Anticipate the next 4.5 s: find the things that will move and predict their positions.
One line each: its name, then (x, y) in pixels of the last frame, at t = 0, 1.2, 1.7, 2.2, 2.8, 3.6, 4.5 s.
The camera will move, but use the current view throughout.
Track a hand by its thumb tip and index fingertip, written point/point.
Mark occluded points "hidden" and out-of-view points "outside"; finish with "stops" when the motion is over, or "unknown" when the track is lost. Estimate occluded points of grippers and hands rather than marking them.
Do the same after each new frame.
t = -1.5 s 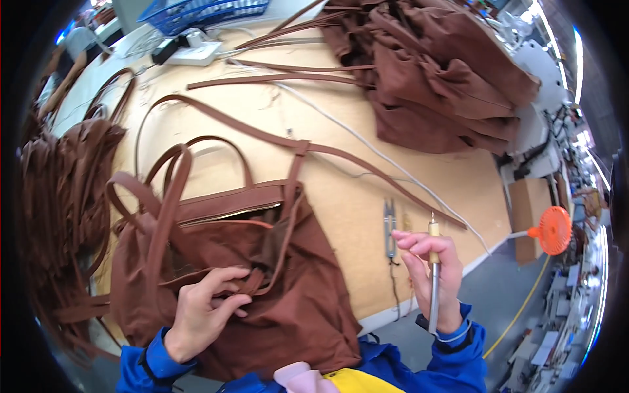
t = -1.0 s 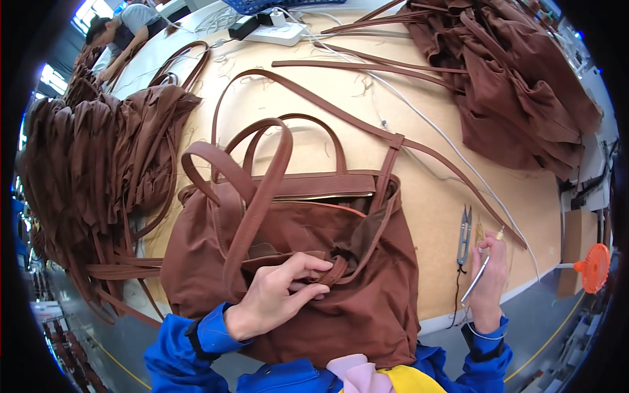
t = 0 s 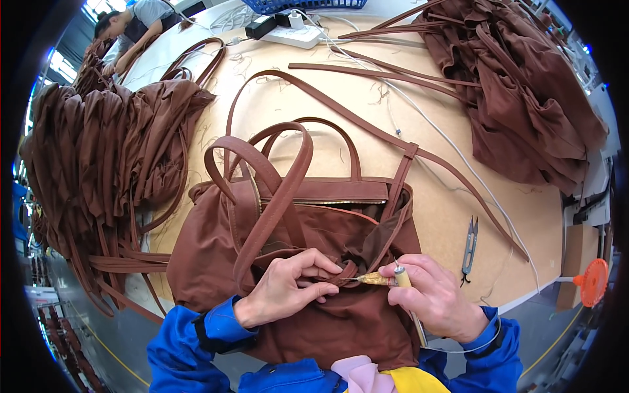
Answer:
silver corded thread burner pen: (412, 307) (415, 294) (409, 303) (424, 301) (432, 292) (381, 284) (374, 270)
yellow-handled awl: (385, 281) (385, 275) (385, 276) (398, 272) (484, 243) stops
left hand: (334, 288)/(334, 270) (335, 290)/(335, 269) (336, 292)/(336, 268) (328, 284)/(330, 271) (318, 279)/(328, 264) (328, 282)/(323, 264) (335, 283)/(336, 257)
right hand: (394, 302)/(395, 295) (393, 289)/(399, 286) (391, 303)/(387, 292) (403, 293)/(404, 287) (407, 274)/(419, 270) (342, 273)/(356, 270) (346, 264)/(348, 264)

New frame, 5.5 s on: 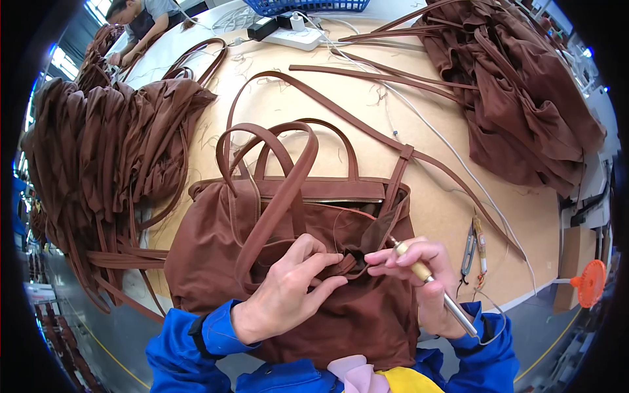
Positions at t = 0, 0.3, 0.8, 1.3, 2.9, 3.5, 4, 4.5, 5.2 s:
silver corded thread burner pen: (436, 289) (417, 291) (405, 293) (401, 294) (397, 296) (407, 288) (372, 301) (384, 296) (375, 298)
left hand: (338, 277)/(342, 257) (333, 268)/(333, 258) (324, 267)/(326, 261) (322, 278)/(325, 271) (321, 279)/(326, 272) (316, 258)/(311, 246) (332, 269)/(330, 246) stops
right hand: (432, 286)/(398, 258) (381, 279)/(374, 269) (368, 285)/(364, 276) (362, 288)/(358, 283) (359, 294)/(354, 281) (369, 275)/(370, 268) (354, 296)/(352, 288) (362, 286)/(366, 284) (359, 283)/(361, 283)

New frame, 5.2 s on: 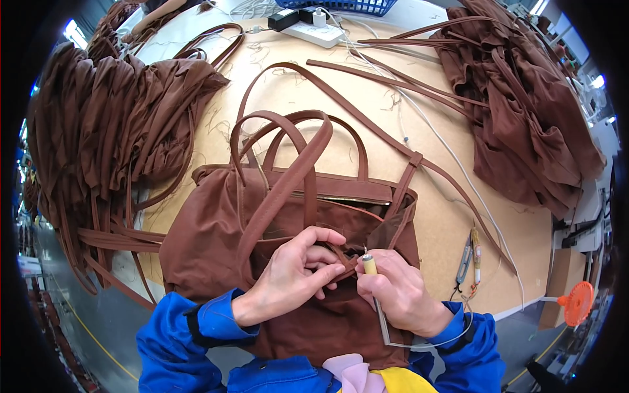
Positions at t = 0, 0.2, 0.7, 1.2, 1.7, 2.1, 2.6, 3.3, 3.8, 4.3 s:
brown tote bag: (292, 263) (291, 264) (293, 264) (291, 263) (292, 266) (301, 267) (310, 270) stops
silver corded thread burner pen: (377, 299) (384, 296) (393, 297) (381, 296) (405, 299) (429, 290) (423, 295) (413, 295) stops
left hand: (339, 267)/(338, 242) (340, 268)/(338, 243) (336, 267)/(337, 241) (338, 269)/(338, 241) (338, 269)/(344, 252) (338, 279)/(351, 261) (337, 281)/(350, 270) (335, 279)/(341, 272) (340, 282)/(345, 271) (335, 277)/(340, 272)
right hand: (361, 283)/(365, 283) (363, 275)/(374, 281) (365, 279)/(380, 282) (361, 282)/(365, 278) (367, 285)/(384, 285) (404, 284)/(395, 268) (391, 280)/(380, 276) (375, 289)/(372, 280) (382, 282)/(378, 279) (375, 289)/(373, 281)

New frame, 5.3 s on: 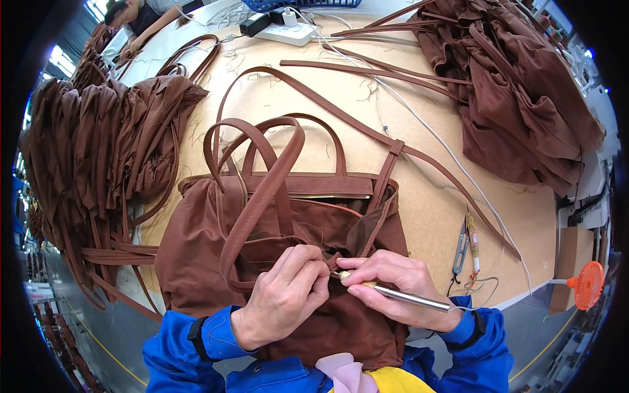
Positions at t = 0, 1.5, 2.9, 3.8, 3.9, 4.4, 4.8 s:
brown tote bag: (281, 268) (283, 298) (278, 262) stops
silver corded thread burner pen: (393, 293) (513, 315) (389, 245) (394, 239) (399, 235) (396, 243) (391, 244)
right hand: (352, 291)/(348, 281) (510, 294)/(502, 283) (375, 246)/(371, 236) (362, 230)/(356, 222) (367, 225)/(359, 221) (362, 233)/(359, 231) (359, 238)/(356, 232)

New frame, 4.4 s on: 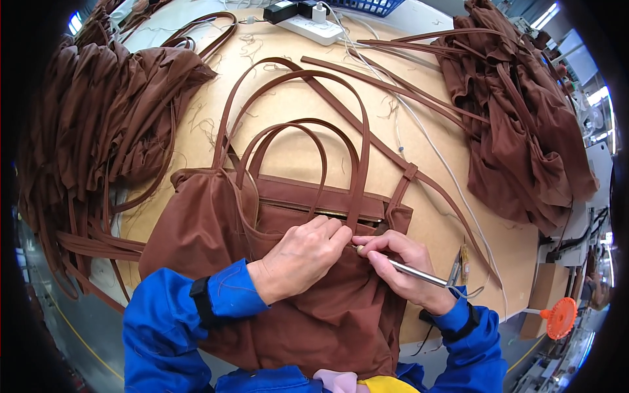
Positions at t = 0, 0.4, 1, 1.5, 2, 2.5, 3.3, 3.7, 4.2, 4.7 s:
brown tote bag: (280, 275) (281, 276) (280, 276) (280, 277) (279, 276) (280, 276) (305, 295) (297, 295) (299, 288) (328, 297)
silver corded thread burner pen: (402, 268) (397, 268) (395, 268) (394, 269) (394, 269) (394, 268) (459, 297) (381, 278) (486, 311) (460, 380)
right hand: (369, 254)/(366, 252) (366, 259)/(363, 252) (365, 261)/(360, 251) (364, 262)/(360, 253) (365, 261)/(359, 252) (364, 260)/(360, 253) (427, 280)/(430, 269) (370, 271)/(369, 266) (477, 293)/(485, 294) (414, 378)/(453, 367)

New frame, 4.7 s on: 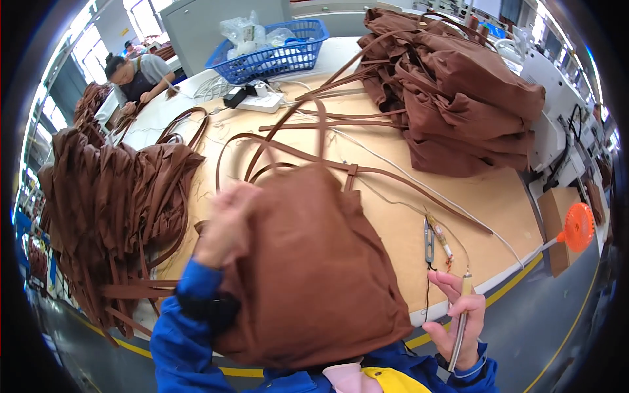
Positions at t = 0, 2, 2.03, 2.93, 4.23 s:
brown tote bag: (305, 270) (299, 285) (299, 285) (295, 277) (305, 288)
silver corded thread burner pen: (462, 321) (405, 262) (402, 259) (383, 230) (388, 276)
left hand: (263, 193)/(268, 193) (336, 286)/(340, 274) (336, 287)/(340, 276) (280, 311)/(274, 304) (341, 302)/(355, 274)
right hand: (411, 331)/(445, 309) (377, 266)/(390, 256) (374, 263)/(387, 254) (355, 226)/(346, 223) (372, 273)/(372, 265)

